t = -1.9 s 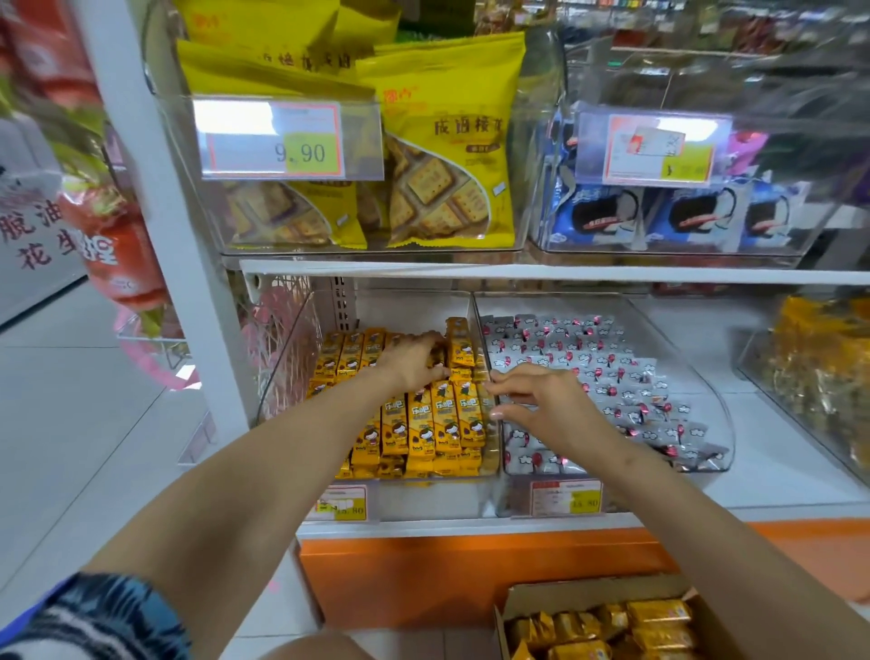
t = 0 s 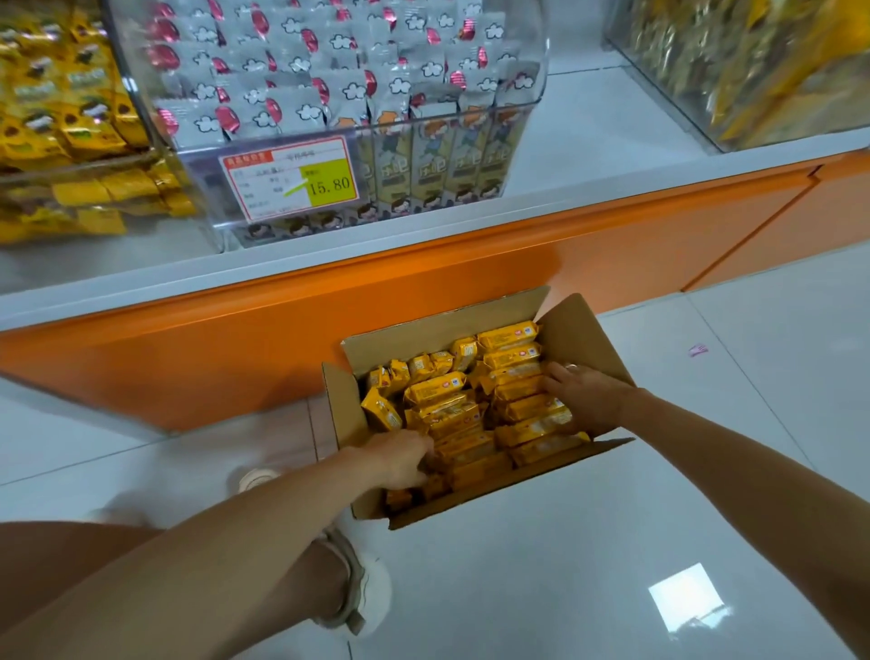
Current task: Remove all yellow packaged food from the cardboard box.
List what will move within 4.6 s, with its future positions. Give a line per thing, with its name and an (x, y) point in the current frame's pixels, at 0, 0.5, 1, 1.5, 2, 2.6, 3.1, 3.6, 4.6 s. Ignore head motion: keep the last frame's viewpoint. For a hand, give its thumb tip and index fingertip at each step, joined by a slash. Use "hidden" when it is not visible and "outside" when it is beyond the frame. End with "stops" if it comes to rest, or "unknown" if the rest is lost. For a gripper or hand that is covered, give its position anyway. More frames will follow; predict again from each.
small bunch of yellow snack packets: (416, 491) (414, 484) (411, 476) (399, 429) outside outside outside outside outside
stack of yellow snack packets: (526, 397) (528, 399) (510, 397) (498, 371) (401, 130) outside outside (22, 70) (19, 38)
right hand: (549, 433)/(539, 387) (554, 425)/(535, 375) (525, 418)/(520, 370) (516, 401)/(509, 338) (429, 222)/(403, 4) (223, 50)/outside (39, 7)/outside (48, 88)/outside outside

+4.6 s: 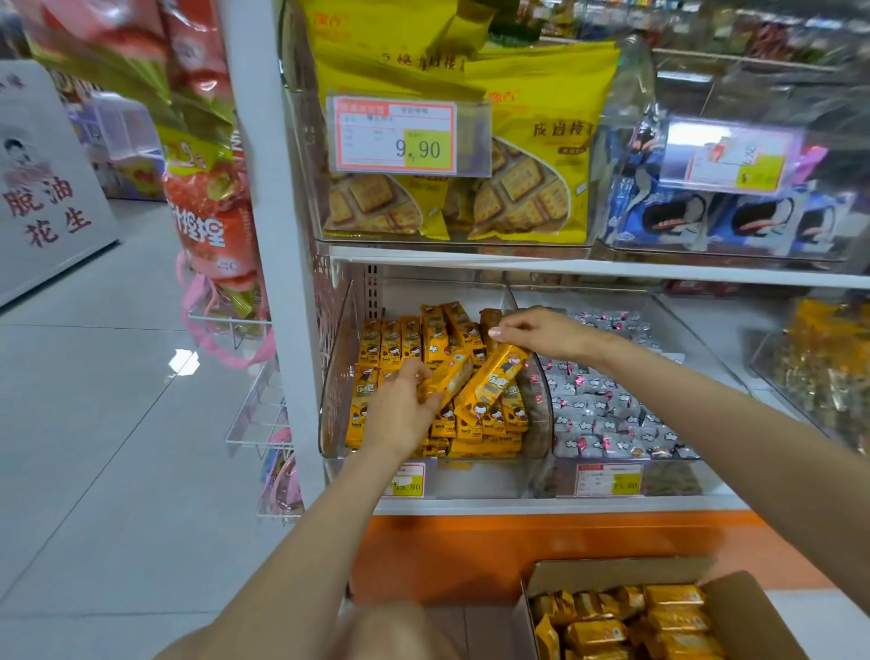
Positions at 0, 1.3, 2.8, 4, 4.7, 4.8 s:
stack of yellow snack packets: (476, 381) (465, 390) (500, 395) stops
left hand: (440, 391)/(428, 371) (439, 415)/(420, 373) (500, 429)/(491, 385) (439, 366)/(430, 328) (448, 341)/(439, 314) (445, 335)/(443, 316)
right hand: (489, 331)/(507, 352) (493, 385)/(463, 364) (511, 385)/(492, 368) (489, 316)/(447, 316) (497, 319)/(470, 298) (502, 336)/(481, 309)

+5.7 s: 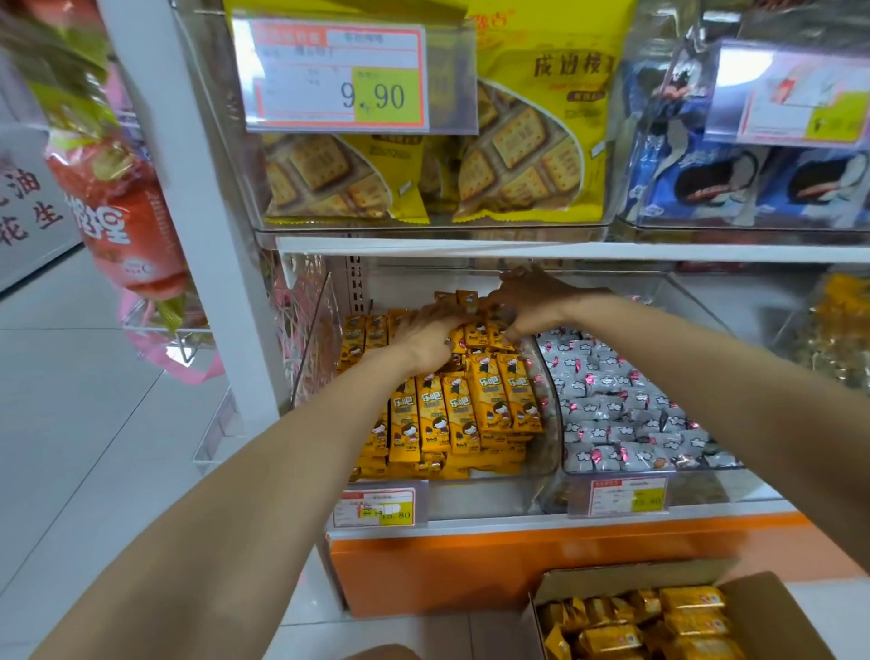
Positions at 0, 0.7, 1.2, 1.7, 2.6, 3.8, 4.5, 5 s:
pair of yellow snack packets: (556, 644) (556, 644) (556, 644) (559, 649) (566, 659) outside (589, 555) (472, 321)
stack of yellow snack packets: hidden hidden outside outside outside outside (795, 634) (733, 511)
left hand: (452, 338)/(477, 308) (471, 341)/(475, 308) unknown
right hand: (499, 340)/(476, 307) (501, 337)/(483, 301) (713, 650)/(674, 591) outside/(716, 635) outside/(698, 634) outside/(700, 632) (762, 659)/(728, 522) (701, 558)/(685, 438)

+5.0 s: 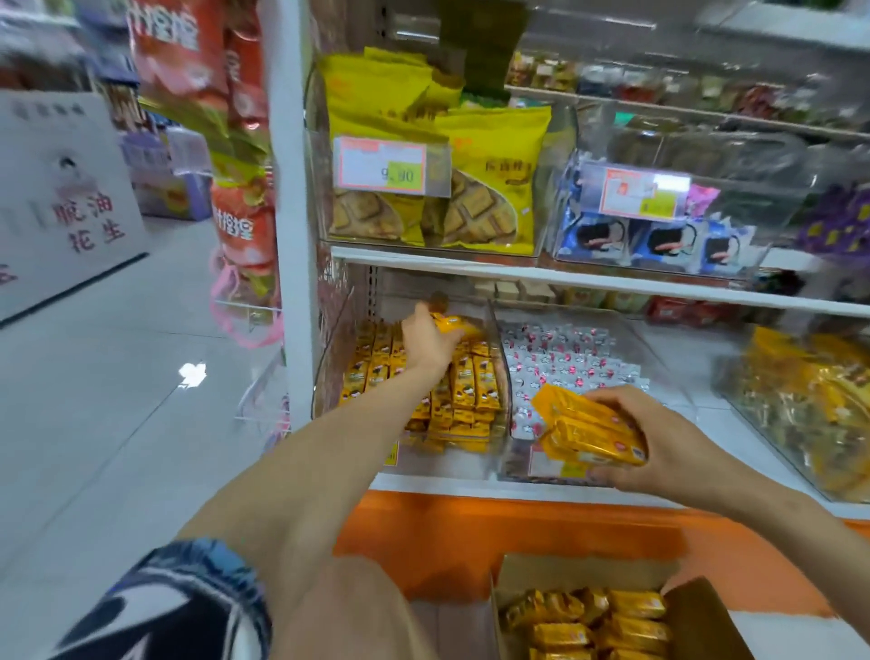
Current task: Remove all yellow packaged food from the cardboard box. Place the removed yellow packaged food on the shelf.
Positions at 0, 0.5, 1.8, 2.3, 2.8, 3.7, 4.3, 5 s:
pair of yellow snack packets: (455, 327) (447, 338) (449, 321) (449, 321) (449, 321) (451, 336) (415, 342) (432, 336)
stack of yellow snack packets: (590, 427) (516, 367) (419, 390) (413, 383) (424, 388) (433, 383) stops
left hand: (464, 329)/(433, 315) (434, 348)/(430, 336) (375, 394)/(393, 381) (393, 379)/(373, 370) (409, 391)/(396, 381) (447, 403)/(417, 358) (423, 348)/(404, 329) (431, 335)/(410, 333)
right hand: (582, 473)/(579, 396) (522, 405)/(515, 345) (439, 400)/(425, 376) (438, 398)/(429, 373) (459, 362)/(422, 372) (471, 318)/(435, 321) (424, 344)/(407, 330) (481, 337)/(450, 322)

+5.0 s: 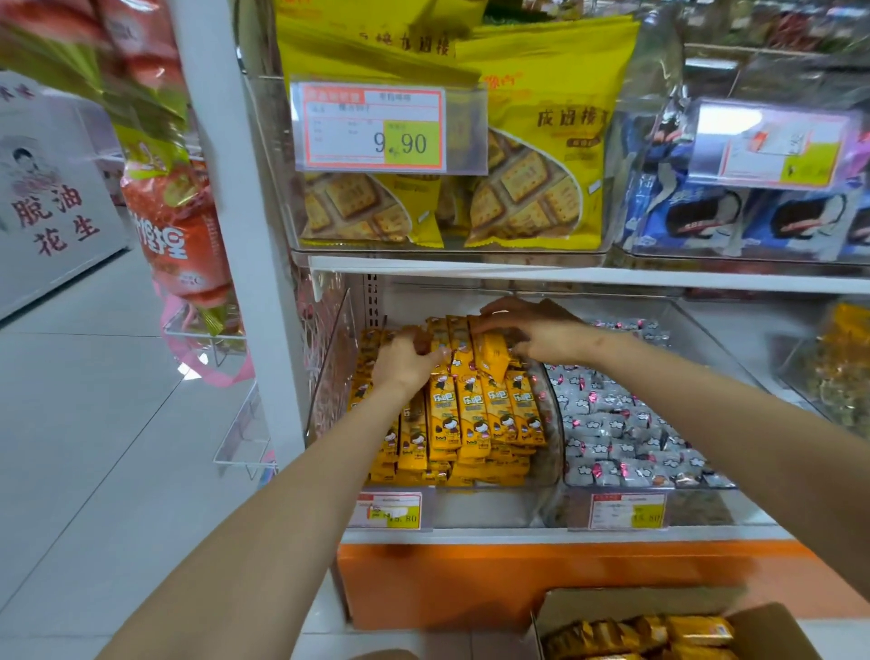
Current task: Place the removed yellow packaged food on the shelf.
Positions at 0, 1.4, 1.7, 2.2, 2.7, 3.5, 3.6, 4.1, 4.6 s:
pair of yellow snack packets: (450, 346) (449, 342) (449, 342) (446, 337) (443, 335) (406, 341) (406, 341) (404, 345) (412, 345)
stack of yellow snack packets: (458, 412) (458, 412) (458, 412) (458, 412) (458, 412) (421, 401) (420, 403) (430, 411) (430, 411)
yellow snack packet: (491, 350) (546, 313) (548, 313) (541, 322) (535, 328) (436, 342) (436, 341) (429, 349) (431, 321)
left hand: (449, 346)/(423, 341) (452, 347)/(420, 339) (452, 351)/(420, 347) (468, 354)/(415, 344) (455, 355)/(413, 333) (389, 399)/(362, 392) (394, 405)/(362, 400) (416, 392)/(392, 392) (438, 341)/(423, 336)
right hand: (511, 344)/(471, 328) (539, 296)/(540, 291) (544, 300)/(545, 292) (540, 310)/(544, 305) (541, 316)/(537, 312) (453, 322)/(443, 309) (461, 327)/(442, 306) (435, 349)/(401, 324) (439, 356)/(450, 308)

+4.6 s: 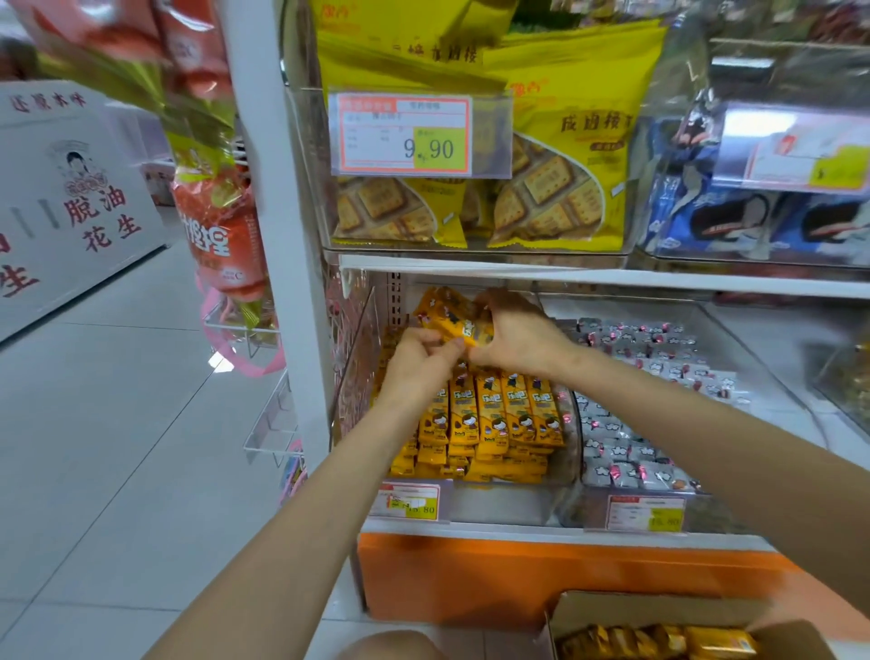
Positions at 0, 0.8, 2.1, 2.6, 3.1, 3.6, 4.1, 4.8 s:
yellow snack packet: (453, 320) (468, 344) hidden hidden hidden hidden hidden hidden
right hand: (459, 354)/(471, 308) (522, 319)/(504, 310) outside outside/(724, 623) outside/(726, 646) outside outside outside/(678, 651)

